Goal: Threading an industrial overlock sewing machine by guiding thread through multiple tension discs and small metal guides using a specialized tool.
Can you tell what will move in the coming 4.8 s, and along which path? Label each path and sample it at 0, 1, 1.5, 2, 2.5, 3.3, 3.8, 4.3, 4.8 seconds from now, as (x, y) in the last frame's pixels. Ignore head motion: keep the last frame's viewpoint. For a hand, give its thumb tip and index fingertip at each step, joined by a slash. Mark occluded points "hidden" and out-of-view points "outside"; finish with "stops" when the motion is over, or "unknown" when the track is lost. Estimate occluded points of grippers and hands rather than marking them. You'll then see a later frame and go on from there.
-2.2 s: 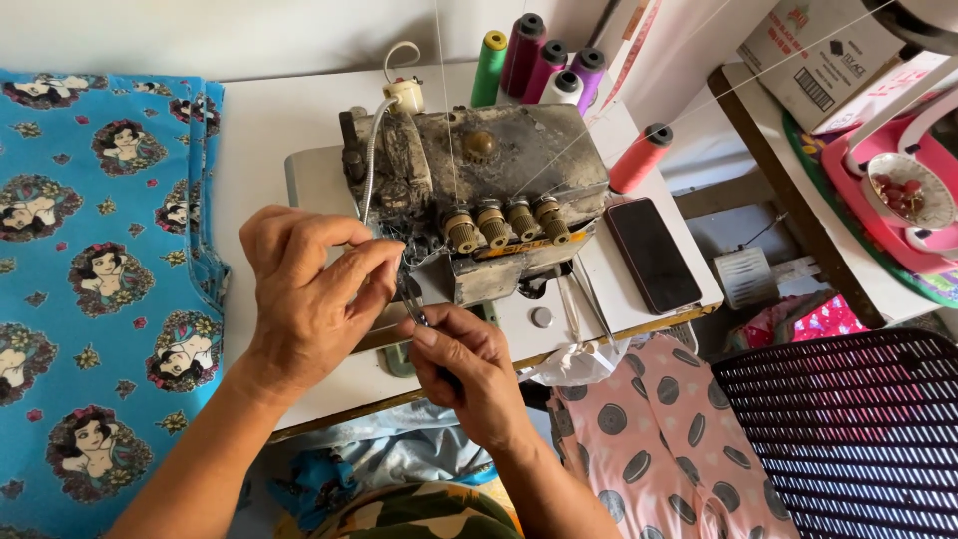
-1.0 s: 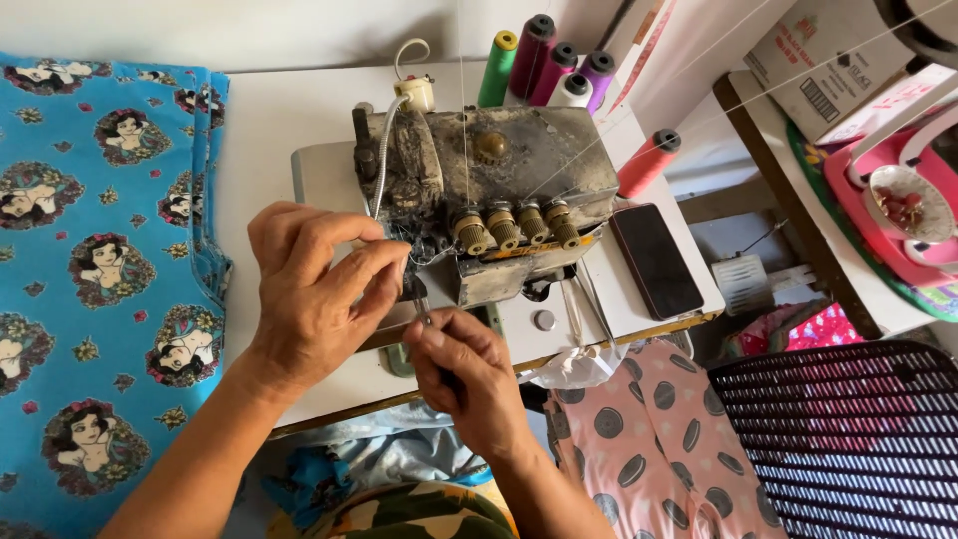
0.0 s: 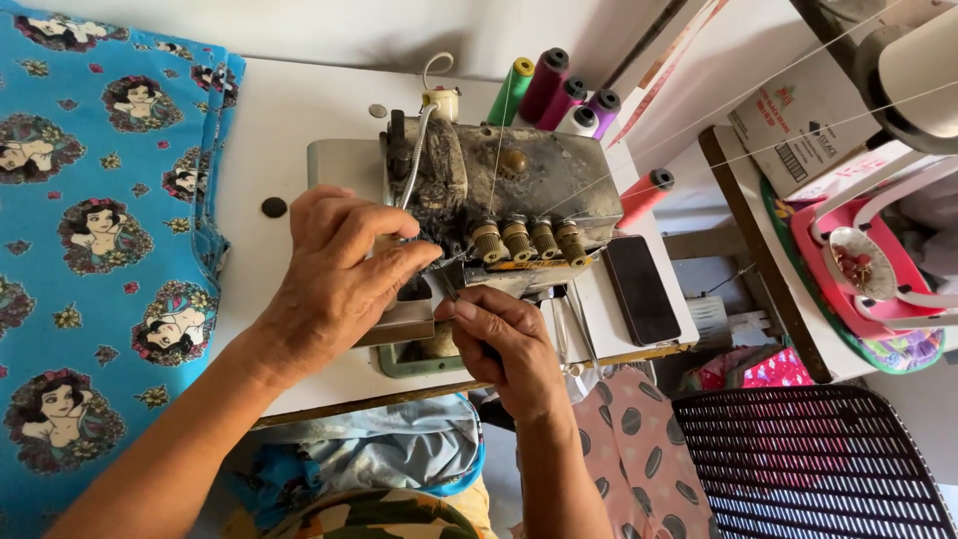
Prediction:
blue-handled thread snips: (448, 289) (467, 360) (601, 298) (587, 303) stops
white sewing thread: (448, 260) (443, 272) (443, 266) (428, 272) (430, 287) (463, 294) (464, 297) (468, 264) (449, 281)
left hand: (415, 246)/(432, 251) (392, 250)/(413, 246) (429, 270)/(415, 285) (397, 283)/(391, 295) (404, 316)/(410, 316) (452, 265)/(441, 273) (458, 272)/(465, 278) (445, 270)/(449, 253) (424, 296)/(434, 287)
right hand: (461, 306)/(438, 314) (483, 387)/(469, 382) (591, 304)/(609, 287) (476, 316)/(473, 306) (436, 295)/(432, 292) (427, 305)/(432, 311) (460, 329)/(461, 319) (479, 335)/(471, 318) (462, 292)/(440, 285)

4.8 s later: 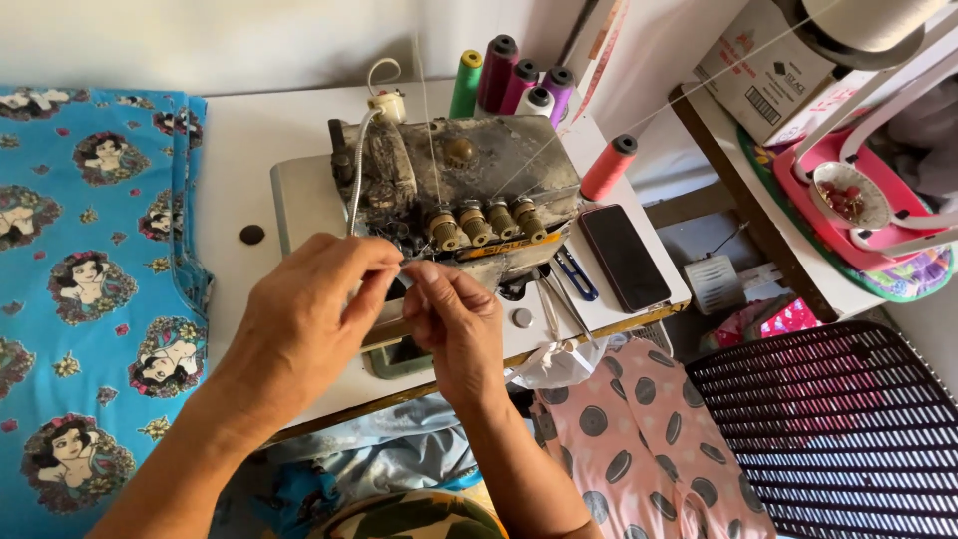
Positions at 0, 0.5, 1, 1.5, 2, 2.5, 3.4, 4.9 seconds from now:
cream gooseneck lamp: (356, 177) (356, 177) (356, 177) (356, 177) (356, 177) (356, 177) (331, 214) (343, 189)
white sewing thread: (409, 262) (402, 259) (406, 262) (414, 278) (394, 291) (375, 315) (357, 308) hidden
left hand: (385, 278)/(390, 267) (371, 292)/(380, 287) (374, 284)/(381, 266) (382, 282)/(387, 252) (333, 283)/(335, 275) (294, 308)/(285, 303) (302, 291)/(249, 235) (290, 272)/(315, 246)
right hand: (425, 271)/(405, 269) (421, 266)/(397, 274) (416, 279)/(402, 278) (407, 311)/(407, 312) (401, 329)/(399, 331) (397, 328)/(394, 329) (357, 339)/(357, 339) (328, 276)/(288, 263)

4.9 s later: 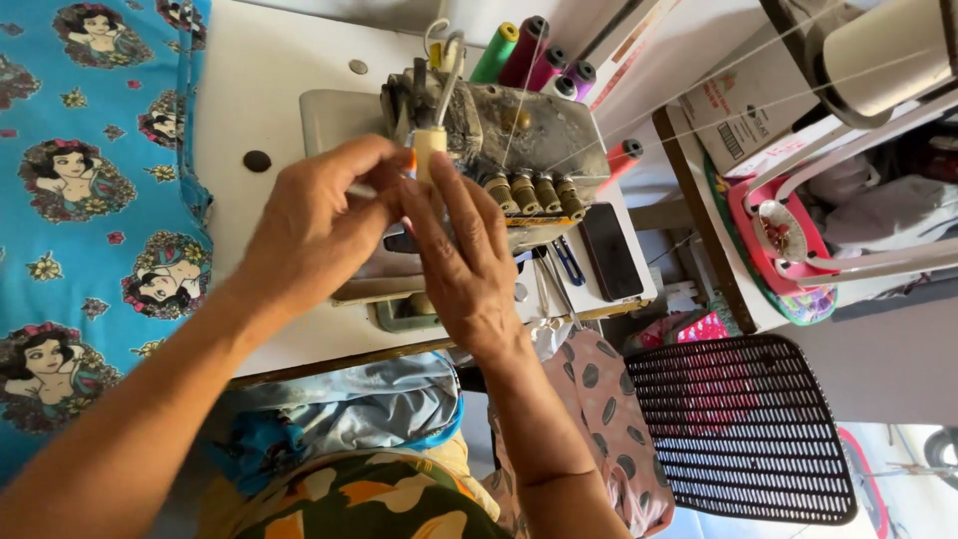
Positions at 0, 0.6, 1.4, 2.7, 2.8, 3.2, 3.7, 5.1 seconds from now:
cream gooseneck lamp: (434, 132) (452, 151) (509, 126) (495, 57) (473, 87) (458, 96) (469, 98) (467, 131)
left hand: (400, 202)/(429, 181) (398, 98)/(451, 66) (434, 64)/(457, 39) (446, 1)/(456, 2) (438, 43)/(446, 38) (411, 68)/(430, 69) (409, 62)/(436, 36) (372, 44)/(434, 24)
right hand: (413, 215)/(413, 191) (439, 199)/(438, 170) (471, 148)/(476, 110) (470, 68)/(453, 16) (439, 104)/(423, 54) (436, 121)/(405, 47) (385, 153)/(385, 83) (399, 200)/(399, 136)

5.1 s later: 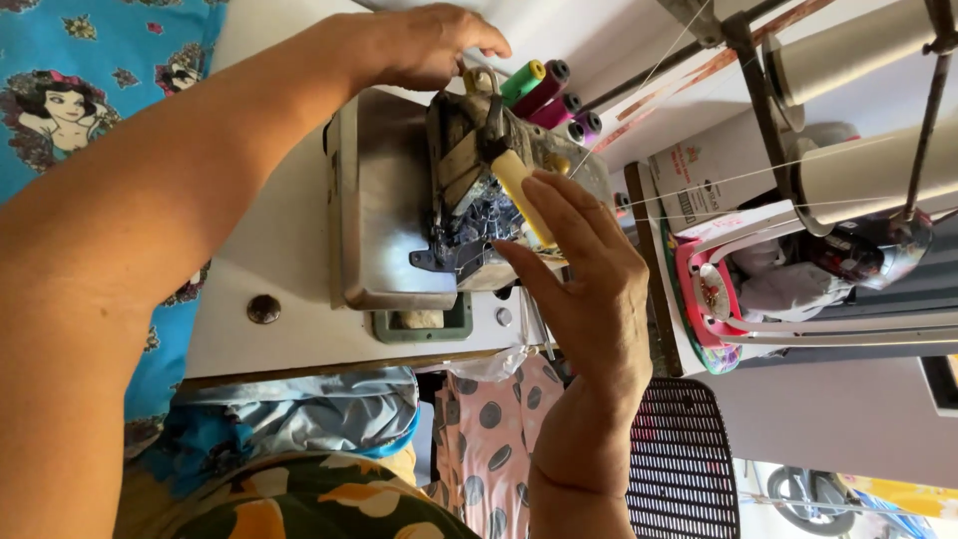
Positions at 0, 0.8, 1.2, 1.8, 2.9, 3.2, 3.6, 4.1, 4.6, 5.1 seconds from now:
white sewing thread: hidden hidden hidden (530, 286) (480, 256) (475, 255) (466, 249) (498, 232) (485, 196) (462, 195)
left hand: (441, 58)/(503, 55) (445, 103)/(490, 113) unknown
right hand: (501, 239)/(528, 185) (488, 265)/(532, 217) (491, 259)/(546, 208) (544, 293)/(546, 293) (499, 252)/(492, 248) (496, 264)/(491, 267) (470, 264)/(470, 263) (503, 255)/(501, 243) (486, 204)/(488, 197) (484, 189)/(477, 192)

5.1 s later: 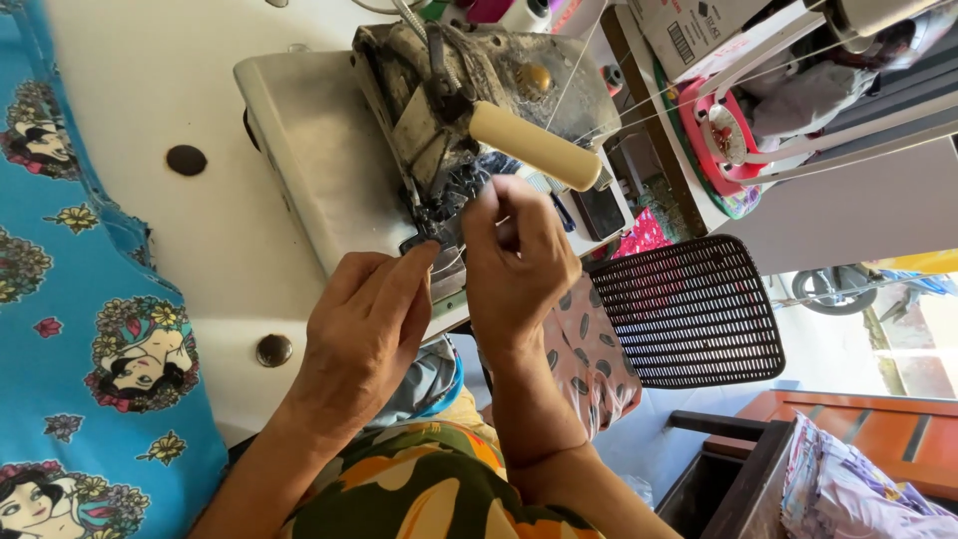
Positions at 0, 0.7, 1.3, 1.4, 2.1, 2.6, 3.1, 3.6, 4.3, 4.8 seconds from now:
white sewing thread: (467, 202) (493, 212) (510, 222) (518, 229) (557, 247) (569, 252) (566, 240) (529, 220) (510, 214) (521, 206)
left hand: (425, 269)/(431, 248) (442, 270)/(450, 244) (455, 267)/(466, 245) (463, 264)/(478, 241) (504, 197)/(527, 198) (507, 190)/(533, 196) (522, 204)/(531, 200) (473, 203)/(509, 182) (466, 193)/(477, 182) (473, 197)/(487, 186)
right hand: (490, 185)/(484, 193) (512, 209)/(506, 215) (520, 228)/(522, 231) (527, 234)/(528, 237) (566, 280)/(574, 275) (580, 285)/(585, 278) (571, 272)/(578, 262) (543, 235)/(554, 222) (516, 225)/(515, 222) (528, 218)/(531, 210)

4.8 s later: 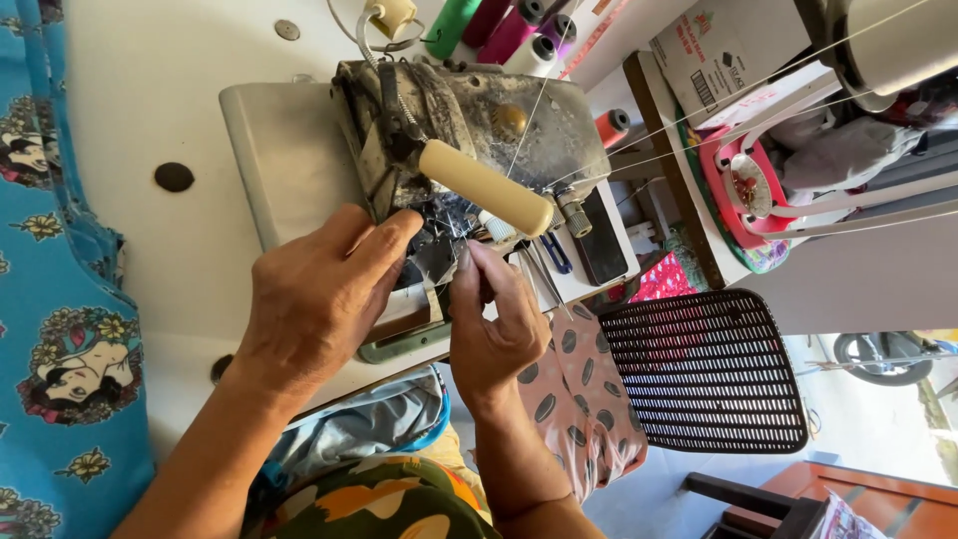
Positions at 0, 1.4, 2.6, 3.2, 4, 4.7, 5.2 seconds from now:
white sewing thread: (461, 244) (484, 242) (480, 233) (476, 232) (489, 240) (491, 236) (497, 244)
left hand: (399, 231)/(412, 221) (403, 233)/(419, 214) (435, 236)/(441, 219) (430, 237)/(436, 219) (463, 251)/(476, 230) (471, 262)/(485, 245) (476, 268)/(487, 245)
right hand: (468, 257)/(470, 249) (492, 257)/(494, 252) (477, 251)/(491, 242) (478, 249)/(490, 240) (485, 260)/(504, 252) (496, 253)/(511, 247) (493, 270)/(509, 256)

